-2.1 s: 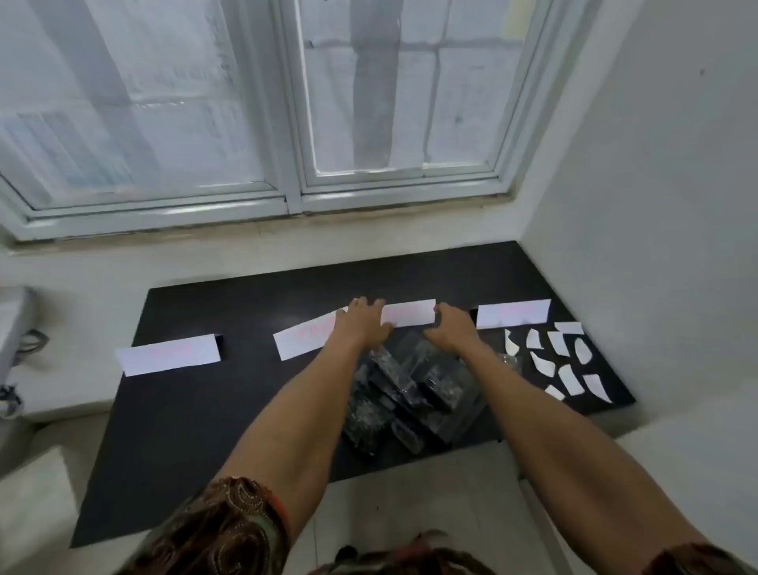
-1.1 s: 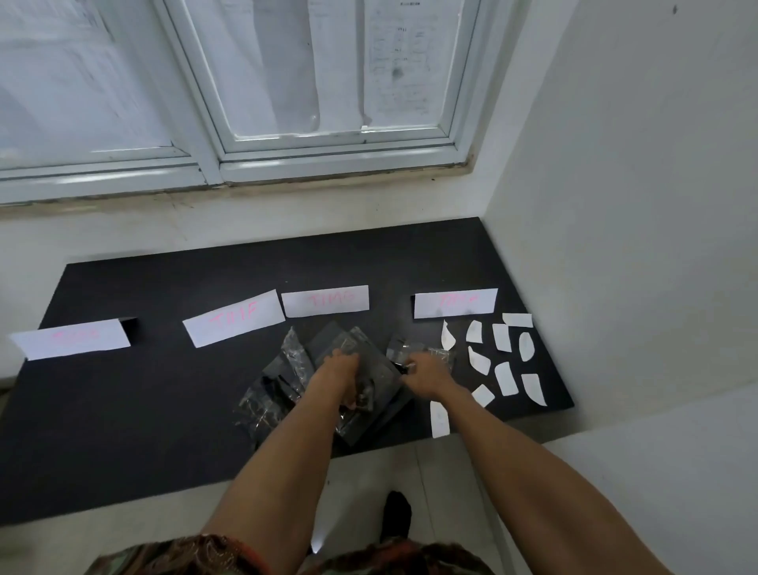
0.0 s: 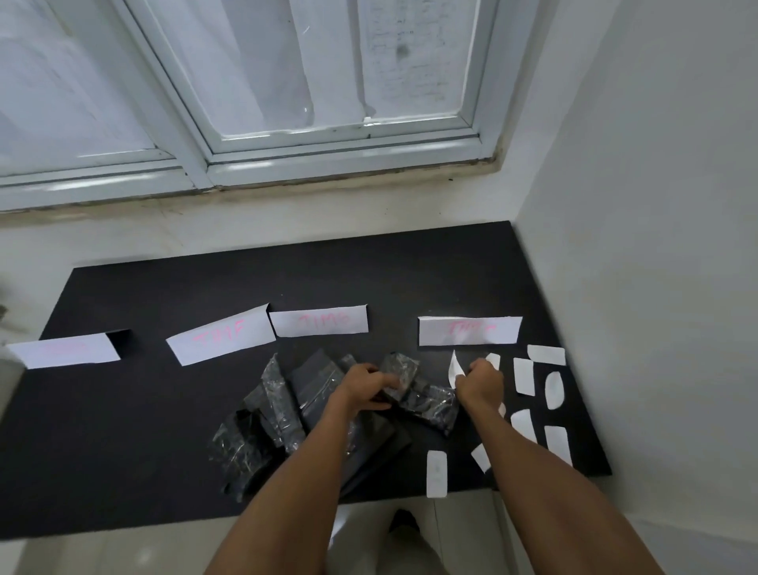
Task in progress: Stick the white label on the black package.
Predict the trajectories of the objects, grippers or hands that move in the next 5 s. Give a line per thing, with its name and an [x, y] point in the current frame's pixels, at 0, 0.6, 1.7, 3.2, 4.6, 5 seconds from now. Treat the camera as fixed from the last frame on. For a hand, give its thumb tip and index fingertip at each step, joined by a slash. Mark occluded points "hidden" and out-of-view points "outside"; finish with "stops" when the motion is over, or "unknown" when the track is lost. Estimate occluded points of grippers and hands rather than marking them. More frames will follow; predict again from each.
small black box package: [399, 373] [384, 359] [369, 369] [353, 388] [59, 453] [50, 459]
white label: [456, 370] [403, 343] [378, 358] [361, 381] [54, 451] [42, 457]
left hand: [401, 386]/[391, 380] [385, 352]/[383, 339] [367, 353]/[367, 346] [349, 368]/[367, 374] [48, 452]/[47, 460] [27, 464]/[25, 461]
right hand: [465, 380]/[468, 376] [406, 350]/[423, 346] [377, 380]/[405, 367] [363, 413]/[363, 366] [195, 471]/[230, 419] [207, 477]/[236, 426]

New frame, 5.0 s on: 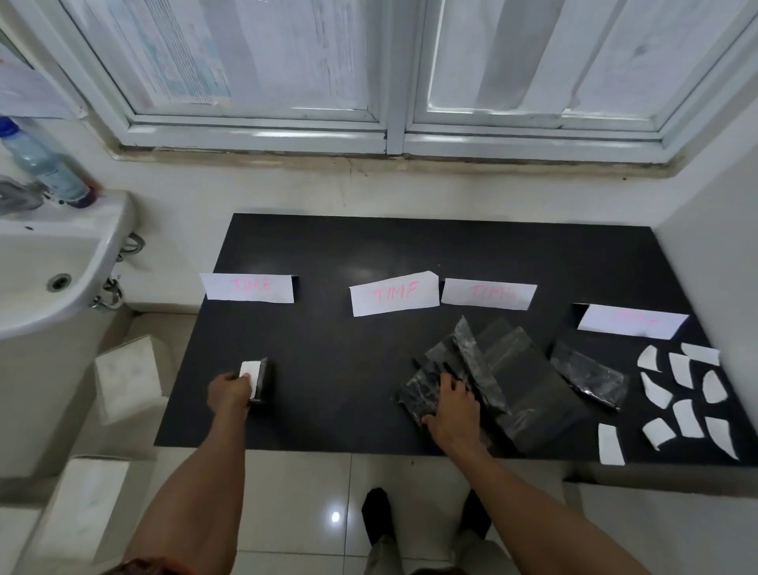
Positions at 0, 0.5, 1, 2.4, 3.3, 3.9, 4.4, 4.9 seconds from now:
chunky black wrapped package: [423, 398] [439, 380] [549, 337] [603, 363] [590, 357] [580, 361] [562, 349] [350, 348]
white label: [659, 433] [659, 433] [659, 433] [618, 361] [605, 354] [593, 362] [577, 348] [358, 344]
left hand: [248, 380]/[237, 378] [349, 330]/[331, 320] [555, 334]/[549, 340] [630, 336]/[627, 354] [623, 372]/[610, 363] [618, 358]/[606, 366] [599, 356]/[593, 356] [366, 361]/[360, 350]
right hand: [423, 414]/[445, 372] [429, 393]/[460, 371] [552, 354]/[570, 342] [641, 348]/[639, 346] [630, 375]/[629, 340] [629, 382]/[622, 341] [616, 372]/[611, 331] [553, 368]/[548, 342]

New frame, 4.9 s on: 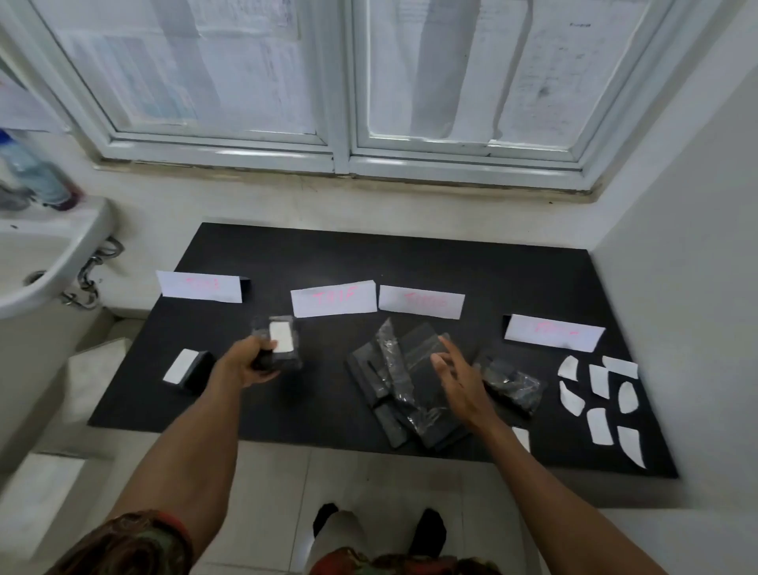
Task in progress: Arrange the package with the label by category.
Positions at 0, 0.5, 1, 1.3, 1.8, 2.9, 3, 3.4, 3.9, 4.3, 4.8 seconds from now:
chunky black wrapped package: [277, 343] [225, 373] [218, 374] stops
flat black pouch package: [513, 383] [513, 383] [513, 383] [513, 383] [506, 389] [479, 330] [464, 323] [408, 317] [370, 306] [354, 309] [338, 319]
white label: [281, 337] [218, 372] stops
white label: [522, 437] [522, 437] [522, 437] [522, 437] [515, 445] [531, 376] [510, 343] [416, 302] [365, 302] [352, 297] [339, 305]
left hand: [276, 348]/[276, 340] [202, 377]/[197, 375] [231, 352]/[216, 344] [331, 348]/[330, 331] [487, 376]/[506, 352] [493, 304]/[503, 319] [472, 292]/[485, 312] [406, 274]/[422, 301] [362, 283]/[372, 296] [344, 273]/[352, 302] [328, 321]/[339, 308]
right hand: [435, 358]/[439, 336] [356, 363]/[365, 345] [365, 365]/[377, 348] [428, 390]/[442, 373] [520, 445]/[537, 432] [532, 385]/[545, 382] [517, 355]/[533, 350] [420, 309]/[439, 306] [356, 310]/[380, 310] [334, 314]/[342, 283] [325, 319]/[348, 287]

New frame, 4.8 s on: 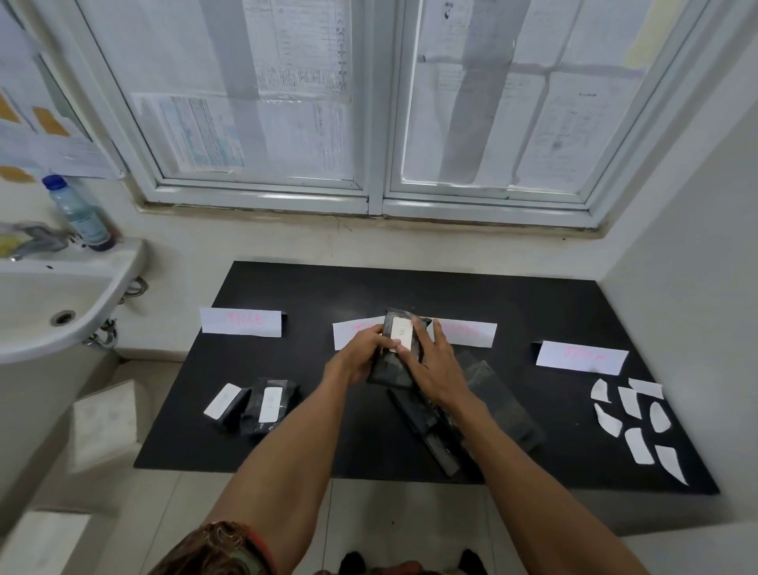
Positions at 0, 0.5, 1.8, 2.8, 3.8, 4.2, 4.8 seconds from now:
flat black pouch package: [397, 347] [274, 394] [250, 411] stops
long narrow black package: [444, 388] [444, 388] [444, 388] [444, 388] [446, 381] [437, 380] [448, 346]
white label: [402, 333] [275, 379] [250, 397] stops
white label: [608, 421] [608, 421] [608, 421] [604, 416] [515, 372] [474, 370] [454, 345]
left hand: [400, 348]/[406, 336] [261, 391]/[265, 383] [451, 356]/[448, 343] [542, 371]/[536, 365] [456, 374]/[435, 362] [463, 387]/[440, 382] [448, 346]/[458, 343]
right hand: [401, 345]/[416, 315] [309, 413]/[317, 389] [490, 384]/[498, 369] [634, 414]/[635, 405] [530, 372]/[534, 370] [489, 367]/[489, 374] [467, 341]/[467, 350]

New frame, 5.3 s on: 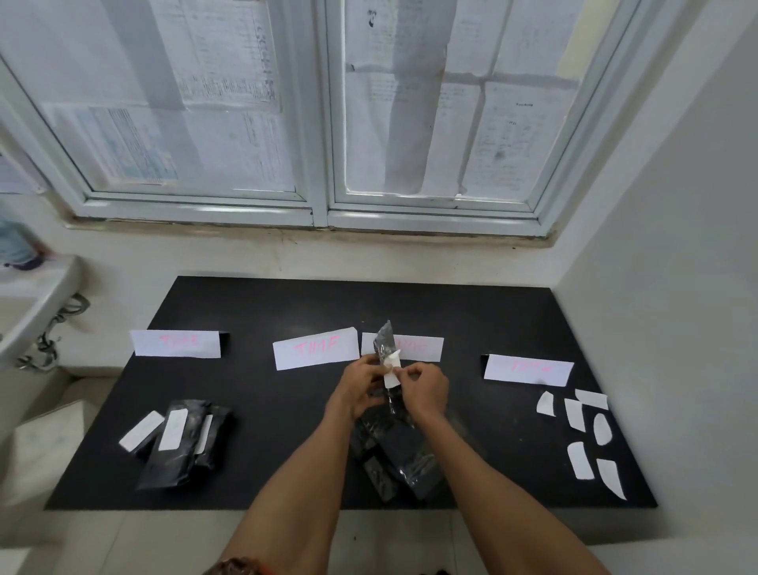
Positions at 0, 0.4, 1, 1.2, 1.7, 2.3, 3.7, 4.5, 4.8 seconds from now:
long narrow black package: [390, 368] [391, 368] [391, 375] [385, 371] [370, 370] [354, 379] [248, 409] [243, 428] [243, 428]
white label: [392, 369] [389, 363] [391, 365] [386, 360] [370, 357] [353, 368] [247, 409] [245, 420] [245, 420]
left hand: [393, 371]/[394, 362] [386, 344]/[397, 358] [390, 362]/[397, 368] [384, 346]/[393, 361] [373, 337]/[375, 357] [344, 383]/[353, 370] [232, 419]/[232, 412] [426, 393]/[426, 389] [475, 410]/[474, 397]
right hand: [398, 368]/[400, 376] [393, 370]/[409, 356] [392, 372]/[397, 343] [390, 367]/[399, 337] [383, 371]/[385, 341] [356, 378]/[362, 356] [259, 426]/[271, 412] [463, 413]/[470, 402] [552, 443]/[558, 434]

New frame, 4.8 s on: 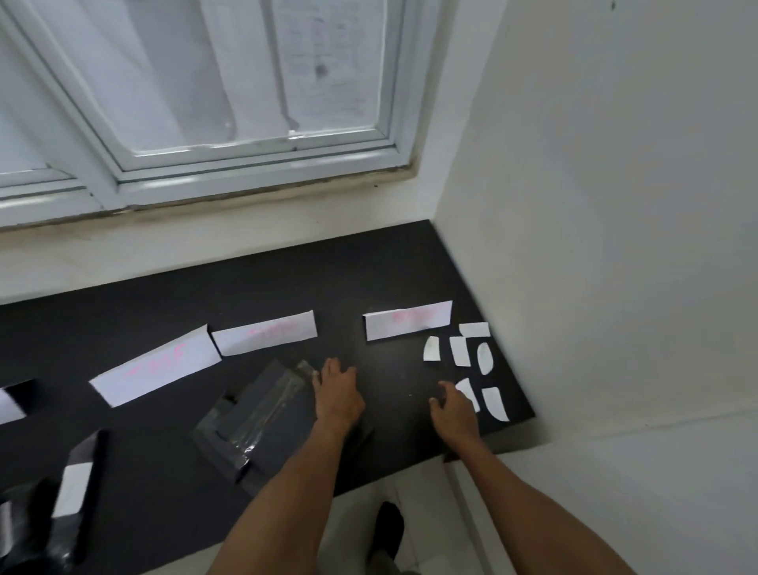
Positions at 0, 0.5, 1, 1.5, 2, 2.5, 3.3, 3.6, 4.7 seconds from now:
large flat black package: [278, 421] [278, 421] [278, 421] [278, 421] [283, 430] [280, 428] [242, 420] [235, 418] [264, 402]
white label: [468, 394] [461, 389] [463, 396] [397, 363] [298, 388] [325, 384] [247, 396] [237, 393] [270, 372]
left hand: [350, 390]/[351, 374] [326, 381]/[308, 361] [353, 395]/[346, 387] [318, 402]/[312, 382] [242, 434]/[215, 450] [240, 423]/[243, 416] [187, 377]/[212, 377] [194, 373]/[217, 378] [253, 418]/[209, 346]
right hand: [432, 401]/[440, 386] [469, 401]/[466, 374] [478, 391]/[473, 379] [406, 369]/[409, 353] [294, 400]/[330, 369] [312, 402]/[363, 375] [244, 384]/[220, 356] [228, 382]/[207, 344] [259, 351]/[305, 358]

